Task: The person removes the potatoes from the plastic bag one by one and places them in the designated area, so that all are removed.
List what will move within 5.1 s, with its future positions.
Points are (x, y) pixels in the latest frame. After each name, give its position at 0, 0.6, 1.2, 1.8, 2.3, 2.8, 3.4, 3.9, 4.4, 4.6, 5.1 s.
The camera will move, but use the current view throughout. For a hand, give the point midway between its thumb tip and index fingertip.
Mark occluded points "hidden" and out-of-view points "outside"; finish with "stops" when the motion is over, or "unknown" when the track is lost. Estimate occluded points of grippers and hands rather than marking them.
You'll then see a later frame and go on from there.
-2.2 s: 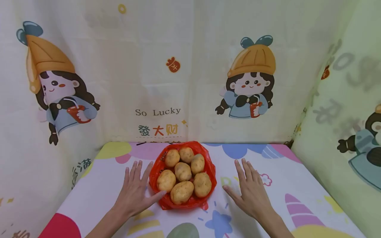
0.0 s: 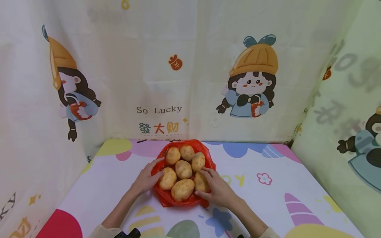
yellow-brown potato: (202, 182) (203, 182) (203, 182) (216, 174) (222, 173) (223, 168) (223, 165) stops
right hand: (197, 184) (197, 185) (200, 183) (214, 175) (221, 173) (223, 169) (222, 165) (223, 164) (222, 163) (218, 162) (208, 160)

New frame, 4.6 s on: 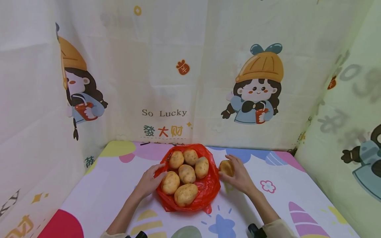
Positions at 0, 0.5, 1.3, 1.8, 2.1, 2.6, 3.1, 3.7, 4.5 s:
yellow-brown potato: (202, 167) (202, 167) (202, 167) (202, 168) (202, 168) (204, 169) (208, 169) (213, 169) (226, 167)
right hand: (222, 167) (212, 165) (199, 165) (197, 168) (198, 169) (200, 170) (205, 170) (212, 169) (228, 168)

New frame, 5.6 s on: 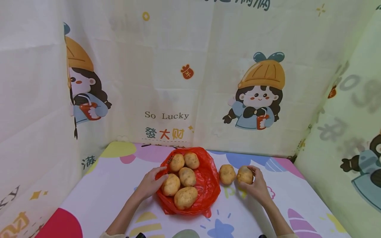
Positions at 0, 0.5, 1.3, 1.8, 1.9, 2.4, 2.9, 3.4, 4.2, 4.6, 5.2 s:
large oblong yellow potato: (186, 198) (186, 198) (186, 198) (186, 198) (186, 198) (186, 198) (186, 198) (185, 198) (185, 199) (187, 197) (196, 192)
right hand: (245, 177) (244, 177) (239, 173) (220, 176) (217, 177) (198, 183) (187, 193) (182, 201) (181, 201) (184, 199) (195, 194)

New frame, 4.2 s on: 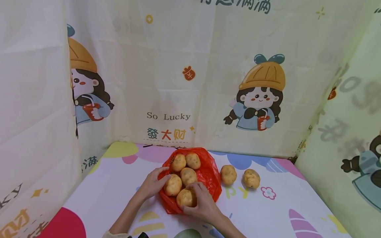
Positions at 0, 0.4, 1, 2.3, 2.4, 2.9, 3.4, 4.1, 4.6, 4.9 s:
large oblong yellow potato: (186, 198) (189, 197) (198, 192) (229, 193) (229, 193) (233, 191) (244, 186) (257, 185) (265, 183) (271, 182)
right hand: (182, 201) (185, 198) (197, 193) (229, 198) (230, 197) (232, 194) (242, 189) (257, 186) (267, 185) (270, 185)

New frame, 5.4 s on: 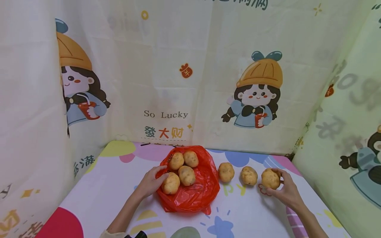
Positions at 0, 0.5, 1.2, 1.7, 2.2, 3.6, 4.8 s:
right hand: (271, 181) (269, 181) (268, 179) (255, 168) (223, 171) (186, 177) (188, 178)

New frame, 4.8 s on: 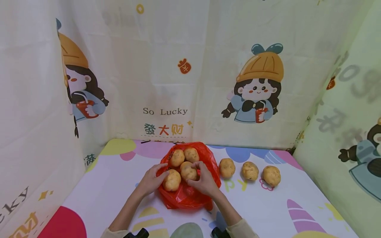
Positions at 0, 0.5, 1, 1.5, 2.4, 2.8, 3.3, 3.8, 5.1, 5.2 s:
yellow-brown potato with dark patches: (189, 172) (194, 174) (200, 179) (210, 183) (227, 185) (229, 187) (230, 190) stops
right hand: (189, 175) (195, 178) (201, 184) (212, 189) (228, 188) (231, 190) (231, 191) (228, 183) (180, 181) (178, 181)

